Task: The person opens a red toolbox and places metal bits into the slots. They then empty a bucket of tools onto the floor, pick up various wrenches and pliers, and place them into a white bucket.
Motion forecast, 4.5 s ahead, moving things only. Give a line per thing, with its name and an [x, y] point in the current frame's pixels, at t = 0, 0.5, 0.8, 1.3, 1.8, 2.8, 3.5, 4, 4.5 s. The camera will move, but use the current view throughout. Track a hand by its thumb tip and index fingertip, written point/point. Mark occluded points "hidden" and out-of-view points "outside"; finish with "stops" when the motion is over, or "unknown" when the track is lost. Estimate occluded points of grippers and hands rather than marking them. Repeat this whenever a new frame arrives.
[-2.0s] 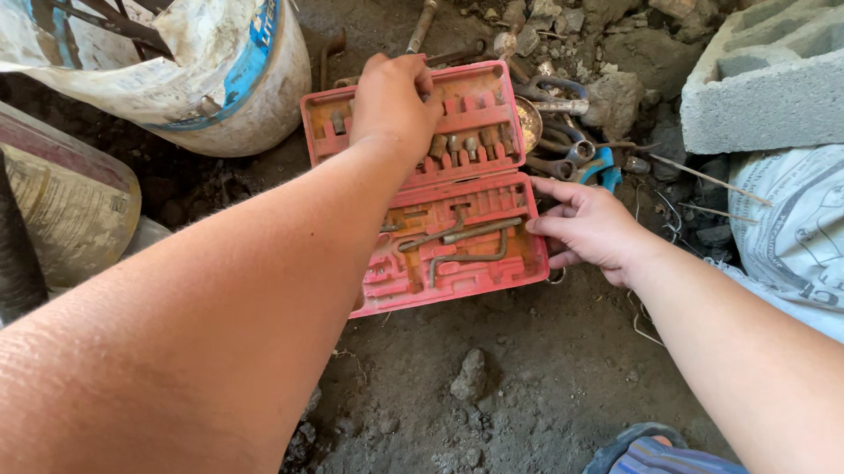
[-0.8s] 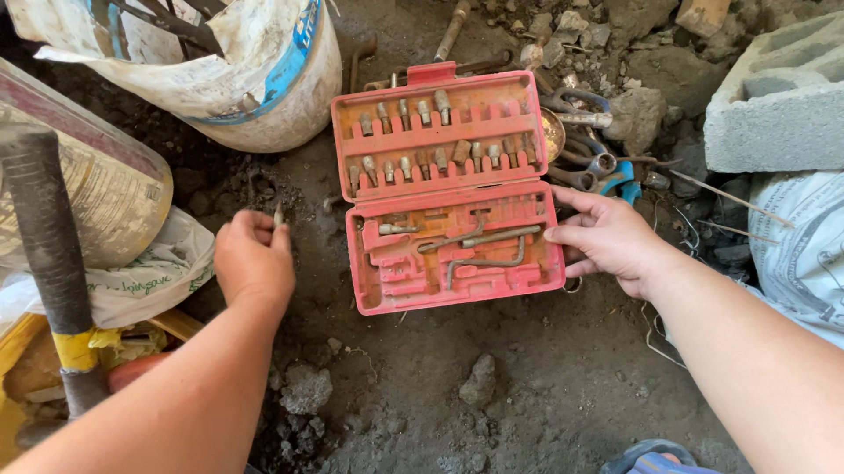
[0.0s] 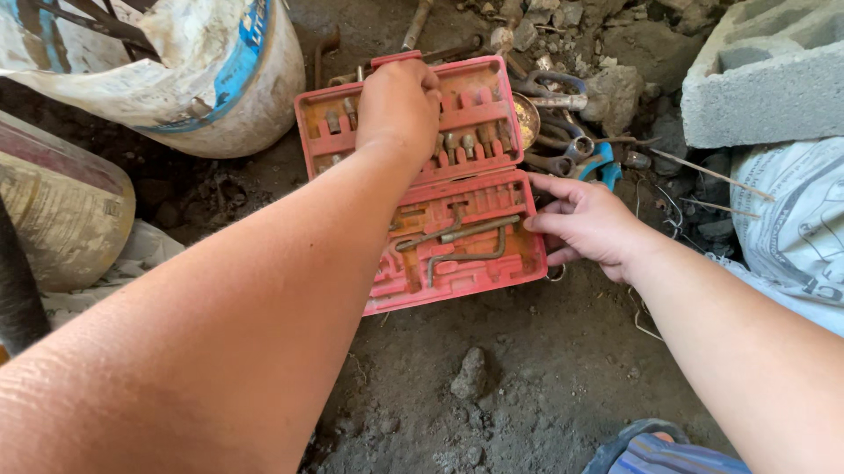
small metal socket bit: [350, 151] [437, 91] [435, 105] stops
left hand: [434, 94]/[431, 93] [452, 105]/[426, 108] [334, 109]/[326, 121] [238, 273]/[239, 271] [242, 319]/[220, 295] [345, 286]/[335, 272] [342, 259]/[348, 271] [342, 250]/[345, 264] [346, 262]/[350, 272]
right hand: [531, 223]/[524, 176] [529, 222]/[521, 178] [531, 222]/[519, 177] [527, 221]/[519, 177] [529, 225]/[520, 180] [527, 238]/[544, 193] [524, 224]/[517, 218] [523, 232]/[511, 228] [581, 155]/[573, 156]

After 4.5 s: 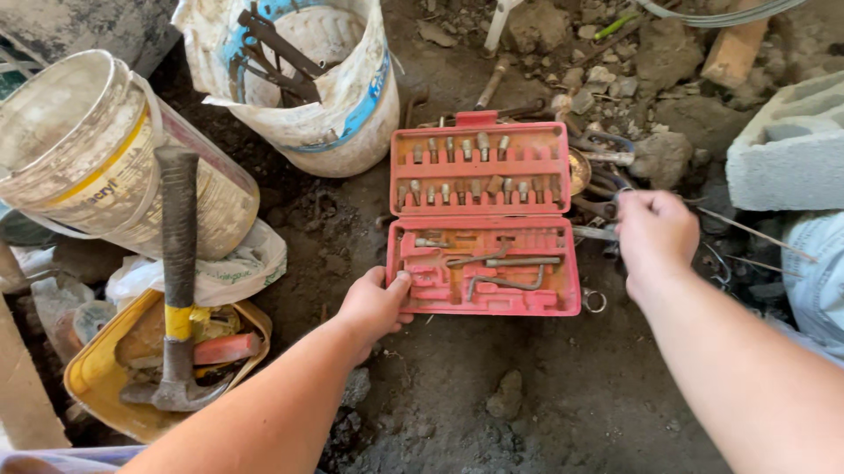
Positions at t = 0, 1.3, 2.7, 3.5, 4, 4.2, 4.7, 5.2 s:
red plastic toolbox: [483, 219] [490, 227] [484, 213] [487, 169] [489, 192] [524, 176] [521, 296] [543, 341]
left hand: [407, 275]/[409, 285] [396, 294]/[405, 280] [385, 212]/[380, 198] [431, 161]/[396, 165] [420, 220]/[417, 212] [464, 230]/[451, 202] [376, 209]/[437, 229] [482, 311]/[509, 303]
right hand: [625, 198]/[617, 198] [578, 184]/[574, 172] [584, 230]/[561, 249] [558, 189]/[580, 185] [586, 177]/[577, 177] [576, 170]/[554, 170] [581, 278]/[525, 258] [583, 292]/[519, 291]

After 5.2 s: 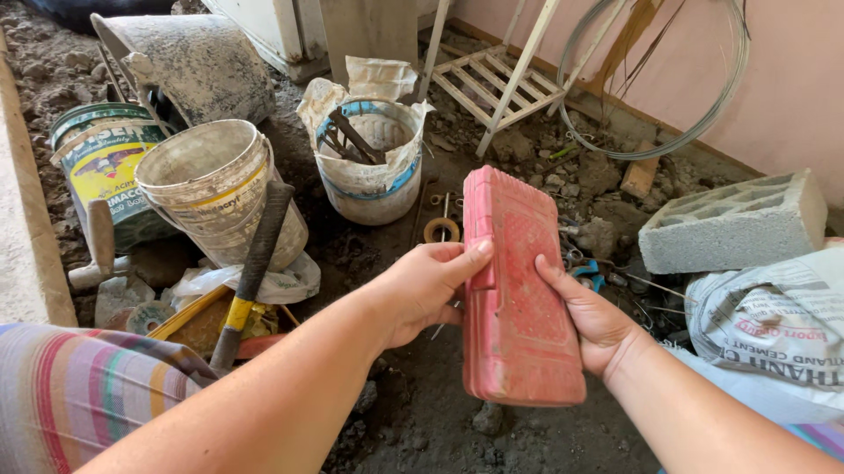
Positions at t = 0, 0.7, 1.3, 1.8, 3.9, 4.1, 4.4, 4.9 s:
red plastic toolbox: [520, 287] [534, 324] [460, 304] [493, 292] hidden [89, 267] [187, 274] [337, 260]
left hand: [488, 242]/[500, 260] [412, 194]/[435, 212] [349, 222]/[373, 266] [442, 257]/[416, 236] unknown
right hand: [542, 261]/[504, 272] [522, 298]/[442, 343] [552, 253]/[524, 249] [575, 263]/[553, 252] [540, 302]/[531, 308] [556, 295]/[546, 304] [536, 297]/[527, 308] [532, 303]/[524, 309]

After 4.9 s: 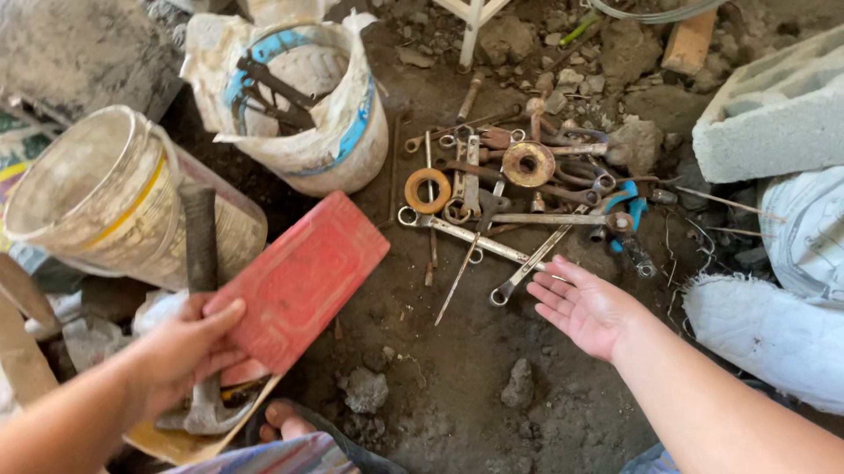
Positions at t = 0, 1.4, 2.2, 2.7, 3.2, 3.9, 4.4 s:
red plastic toolbox: [298, 282] [287, 406] stops
torn white plastic bucket with blue band: [297, 103] [297, 103] [320, 187] [333, 227] [343, 224] [358, 211] [447, 139]
bunch of rusty hand tools: [274, 95] [274, 95] [274, 95] [343, 216] [350, 218] [320, 181] [139, 136]
left hand: [240, 300]/[246, 300] [310, 165]/[264, 115] [393, 286]/[410, 264] [358, 251]/[332, 202] [333, 245]/[352, 185] [278, 255]/[280, 197] [202, 152]/[184, 128]
right hand: [559, 261]/[550, 266] [541, 239]/[533, 247] [425, 227]/[427, 217] [429, 244]/[417, 235] [431, 247]/[422, 235] [431, 260]/[418, 232] [522, 191]/[500, 174]

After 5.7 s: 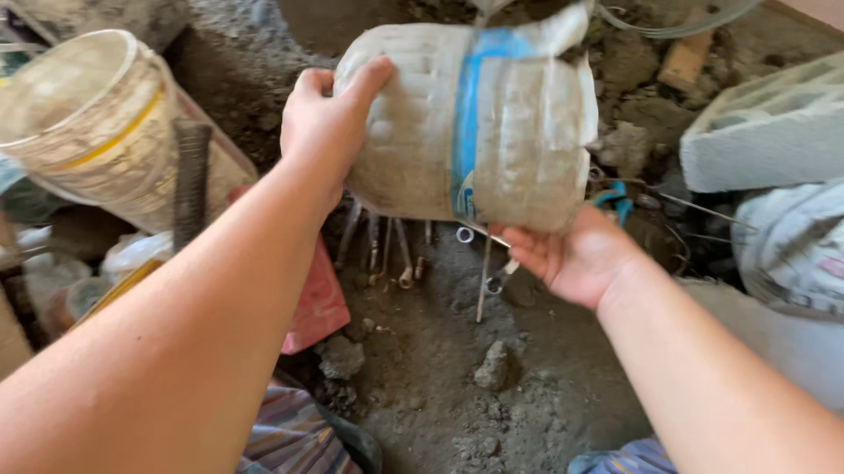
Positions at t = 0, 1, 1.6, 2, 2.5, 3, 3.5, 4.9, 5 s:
torn white plastic bucket with blue band: [464, 125] [460, 135] [474, 113] [430, 93] [374, 71] [330, 92] [308, 104] [279, 84] [279, 84]
rusty socket wrench rod: hidden hidden hidden hidden hidden hidden hidden [427, 150] [425, 175]
left hand: [379, 72]/[342, 86] [399, 58]/[362, 52] [476, 47]/outside [521, 34]/outside outside [287, 72]/[215, 30] [200, 97]/[208, 101] [407, 156]/[402, 161] [392, 151]/[391, 158]
right hand: [539, 193]/[508, 198] [571, 173]/[492, 210] [561, 177]/[466, 210] [527, 159]/[444, 185] [462, 131]/[451, 125] [368, 193]/[374, 184] [422, 192]/[421, 123] [482, 219]/[482, 212] [511, 224]/[516, 218]

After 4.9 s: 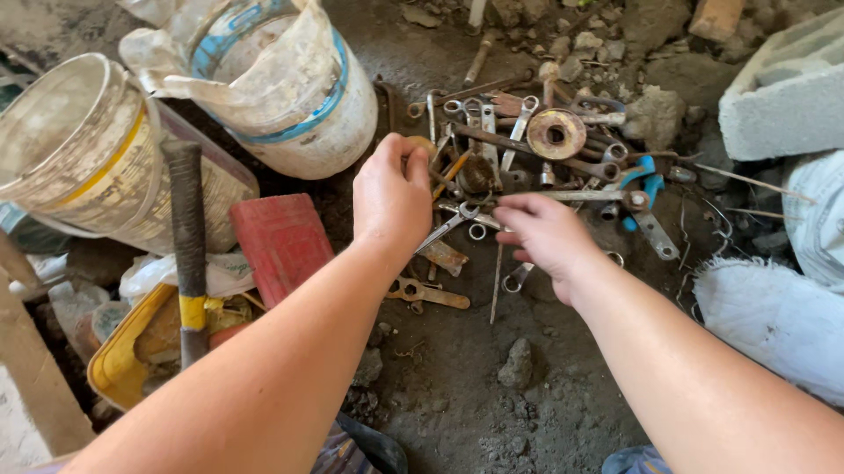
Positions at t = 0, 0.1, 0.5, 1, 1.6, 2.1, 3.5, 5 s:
long silver ring wrench: [498, 224] [498, 224] [498, 224] [530, 251] [520, 256] [516, 281] [512, 279] [462, 292]
rusty socket wrench rod: [442, 145] [441, 173] [420, 174] [417, 185] [408, 212] [370, 226] [393, 212] outside
left hand: [420, 153]/[415, 157] [403, 148]/[403, 155] [358, 184]/[375, 185] [380, 209]/[397, 202] [433, 251]/[431, 242] [417, 260]/[410, 248] [387, 200]/[389, 179] [5, 125]/[40, 165]
right hand: [505, 215]/[506, 206] [538, 219]/[543, 210] [546, 268]/[575, 223] [580, 259]/[595, 270] [572, 276]/[571, 277] [549, 268]/[559, 286] [572, 260]/[578, 272] [477, 208]/[471, 215]

